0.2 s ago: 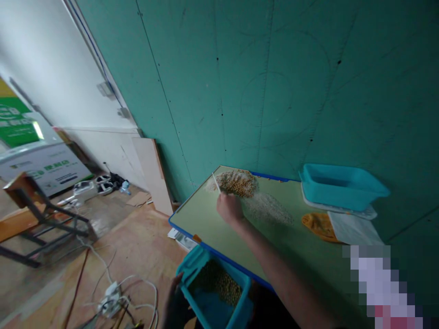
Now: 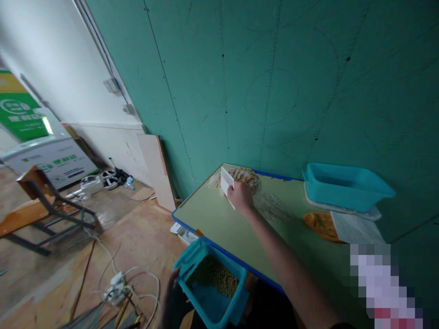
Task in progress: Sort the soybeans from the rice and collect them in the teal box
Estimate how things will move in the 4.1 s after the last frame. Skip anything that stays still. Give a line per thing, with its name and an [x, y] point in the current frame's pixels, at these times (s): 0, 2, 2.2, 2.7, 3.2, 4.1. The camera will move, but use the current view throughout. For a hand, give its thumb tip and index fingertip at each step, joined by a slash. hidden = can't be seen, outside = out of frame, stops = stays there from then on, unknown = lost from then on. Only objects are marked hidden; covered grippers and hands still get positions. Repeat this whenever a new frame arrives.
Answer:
white slotted plastic scraper: [228, 186] [217, 185] [217, 187] [216, 185] [219, 192] hidden
teal box with soybeans: [212, 283] [189, 263] [190, 263] [190, 261] [190, 262] [198, 270]
left hand: [183, 268]/[190, 262] [160, 251]/[167, 250] [162, 251]/[170, 250] [162, 247]/[172, 247] [164, 247]/[174, 247] [169, 256]/[176, 251]
right hand: [231, 187]/[232, 190] [222, 183]/[229, 184] [221, 185]/[229, 186] [220, 184]/[227, 186] [228, 190]/[228, 190] unknown

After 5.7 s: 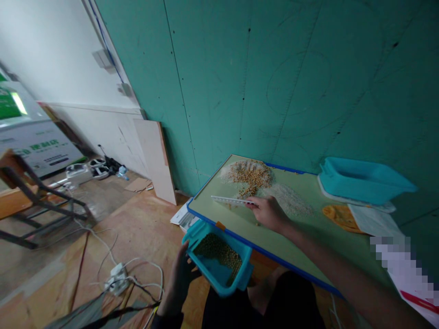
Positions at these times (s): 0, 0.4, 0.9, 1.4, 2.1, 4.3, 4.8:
white slotted plastic scraper: [232, 201] [233, 208] [241, 218] [292, 229] [262, 228] outside [300, 293]
teal box with soybeans: [218, 257] [220, 257] [224, 261] [228, 262] [233, 264] hidden hidden
left hand: [190, 244]/[196, 243] [190, 247]/[189, 238] [195, 250]/[194, 241] unknown
right hand: [248, 205]/[242, 204] [249, 209]/[242, 209] [258, 220]/[250, 220] [312, 239]/[303, 236] [281, 243]/[273, 239] outside unknown

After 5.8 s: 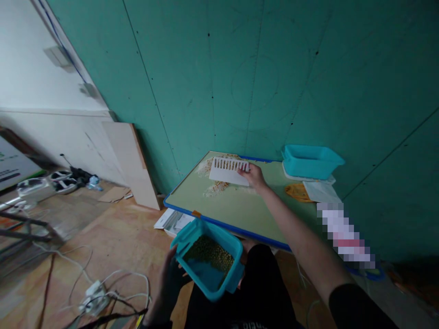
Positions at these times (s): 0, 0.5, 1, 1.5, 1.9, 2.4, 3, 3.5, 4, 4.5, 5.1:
white slotted plastic scraper: [229, 171] [227, 174] [225, 176] [223, 179] [221, 180] [219, 182] [218, 184] [215, 187] [215, 188] stops
right hand: [237, 170]/[240, 168] [233, 173]/[236, 169] [230, 175]/[233, 171] [228, 177]/[231, 174] [227, 178]/[230, 174] [225, 179]/[228, 175] [223, 182]/[226, 177] [221, 185]/[223, 180] [220, 186]/[222, 180] stops

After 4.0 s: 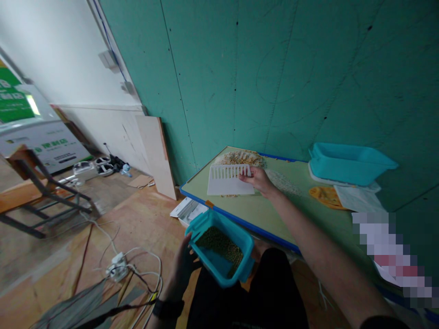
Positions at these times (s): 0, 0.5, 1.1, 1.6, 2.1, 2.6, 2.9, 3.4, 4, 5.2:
white slotted plastic scraper: [230, 180] [229, 181] [228, 182] [227, 184] [227, 187] [229, 191] [233, 198] [248, 173] [243, 178] [238, 183]
teal box with soybeans: [221, 246] [222, 246] [222, 246] [224, 247] [226, 248] [229, 249] [232, 250] [233, 252] [229, 250] [221, 245]
right hand: [236, 178]/[239, 174] [236, 178]/[238, 174] [234, 180]/[237, 176] [233, 182]/[235, 178] [234, 185]/[235, 180] [236, 189]/[238, 184] [241, 200]/[243, 194] [256, 170]/[259, 168] [251, 176]/[253, 173] [245, 181]/[246, 178]

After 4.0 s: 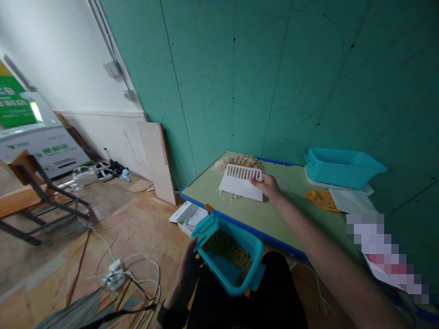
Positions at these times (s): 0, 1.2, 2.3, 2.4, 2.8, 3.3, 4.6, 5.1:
white slotted plastic scraper: [241, 182] [236, 187] [233, 192] [233, 192] [234, 194] [238, 196] [266, 219] [246, 219]
teal box with soybeans: [228, 253] [221, 248] [220, 247] [220, 247] [219, 246] [229, 252] [235, 256] [234, 257]
left hand: [198, 238]/[203, 239] [192, 241]/[193, 235] [189, 237]/[194, 235] [188, 237]/[194, 235] [188, 234]/[197, 235] [202, 240]/[201, 238] [206, 236]/[215, 232] [206, 237]/[215, 234]
right hand: [249, 180]/[251, 177] [243, 184]/[245, 181] [241, 189]/[241, 185] [240, 189]/[241, 185] [241, 190]/[241, 187] [245, 193]/[245, 189] [279, 229]/[280, 229] [260, 231]/[256, 227]

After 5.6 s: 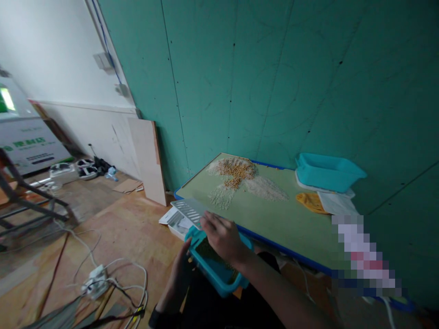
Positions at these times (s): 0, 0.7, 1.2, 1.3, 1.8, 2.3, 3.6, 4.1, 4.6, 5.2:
white slotted plastic scraper: [194, 212] [200, 195] [212, 199] [215, 201] [247, 206] [270, 193] [232, 175] [229, 175] [218, 170] [225, 177]
teal box with soybeans: [219, 261] [215, 257] [215, 256] [216, 255] [219, 255] [219, 256] [209, 252] [204, 248] stops
left hand: [193, 241]/[197, 238] [190, 238]/[197, 239] [191, 239]/[197, 239] [190, 239]/[197, 240] [192, 240]/[199, 246] [194, 240]/[202, 243] [180, 241]/[186, 240] [177, 241]/[181, 239] [173, 240]/[178, 237] [174, 238]/[182, 239]
right hand: [207, 226]/[198, 221] [205, 207]/[199, 195] [214, 212]/[209, 201] [221, 215]/[214, 202] [262, 224]/[248, 208] [276, 200]/[274, 196] [238, 175]/[242, 178] [236, 177]/[237, 178] [223, 170]/[227, 170] [231, 176]/[234, 175]

